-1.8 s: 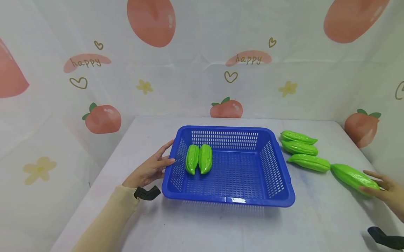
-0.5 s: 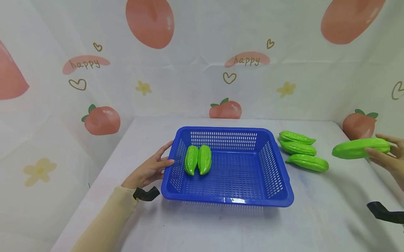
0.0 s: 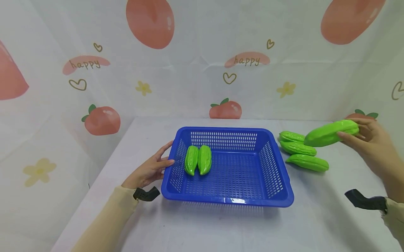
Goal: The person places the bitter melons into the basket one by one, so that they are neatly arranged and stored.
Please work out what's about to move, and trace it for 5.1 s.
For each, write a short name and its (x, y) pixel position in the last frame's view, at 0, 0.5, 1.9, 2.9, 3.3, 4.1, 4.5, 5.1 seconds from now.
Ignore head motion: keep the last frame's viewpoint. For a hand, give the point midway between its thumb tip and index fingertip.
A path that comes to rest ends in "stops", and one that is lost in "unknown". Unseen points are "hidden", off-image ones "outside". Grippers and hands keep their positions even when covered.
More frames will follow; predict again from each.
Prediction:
green bitter melon: (331, 133) (298, 125) (230, 135) (221, 154) (221, 157) (218, 161) stops
right hand: (343, 130) (306, 116) (229, 120) (219, 141) (218, 144) (216, 148) stops

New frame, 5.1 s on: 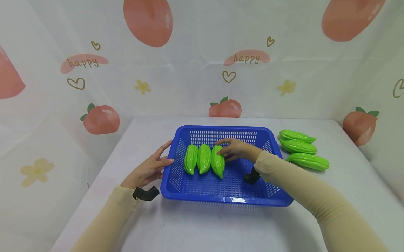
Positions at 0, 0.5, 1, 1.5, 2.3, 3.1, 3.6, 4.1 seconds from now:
right hand: (215, 150) (215, 150) (215, 150) (216, 149) (223, 137) (259, 118) (291, 115) (307, 123)

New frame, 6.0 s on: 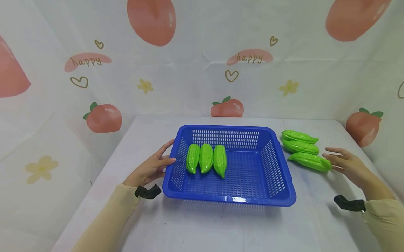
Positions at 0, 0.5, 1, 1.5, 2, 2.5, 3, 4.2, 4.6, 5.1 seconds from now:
green bitter melon: (311, 162) (309, 161) (310, 162) (311, 162) (311, 162) (313, 160) (317, 155) (309, 125) (293, 119) (268, 121)
right hand: (327, 155) (320, 159) (318, 162) (316, 164) (320, 164) (321, 160) (325, 152) (319, 119) (302, 109) (273, 107)

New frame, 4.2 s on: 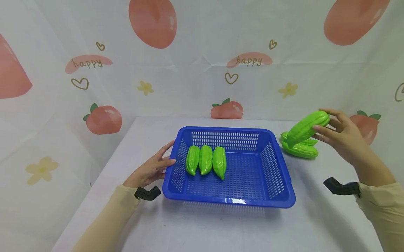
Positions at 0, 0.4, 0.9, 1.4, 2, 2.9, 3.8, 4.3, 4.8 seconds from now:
green bitter melon: (307, 127) (289, 122) (265, 123) (248, 133) (240, 145) (235, 159) stops
right hand: (318, 121) (301, 111) (272, 109) (249, 118) (239, 131) (231, 147) stops

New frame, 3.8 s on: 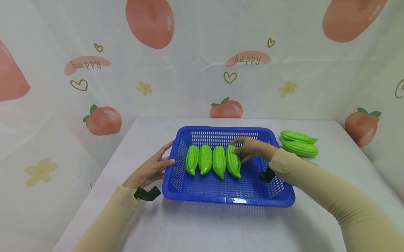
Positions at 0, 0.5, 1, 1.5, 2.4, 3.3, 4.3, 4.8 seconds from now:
right hand: (229, 149) (230, 149) (229, 149) (229, 149) (229, 149) (233, 139) (282, 106) (309, 114)

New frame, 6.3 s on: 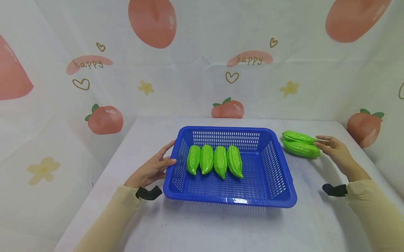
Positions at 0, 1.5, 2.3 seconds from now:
right hand: (316, 141) (310, 152) (309, 153)

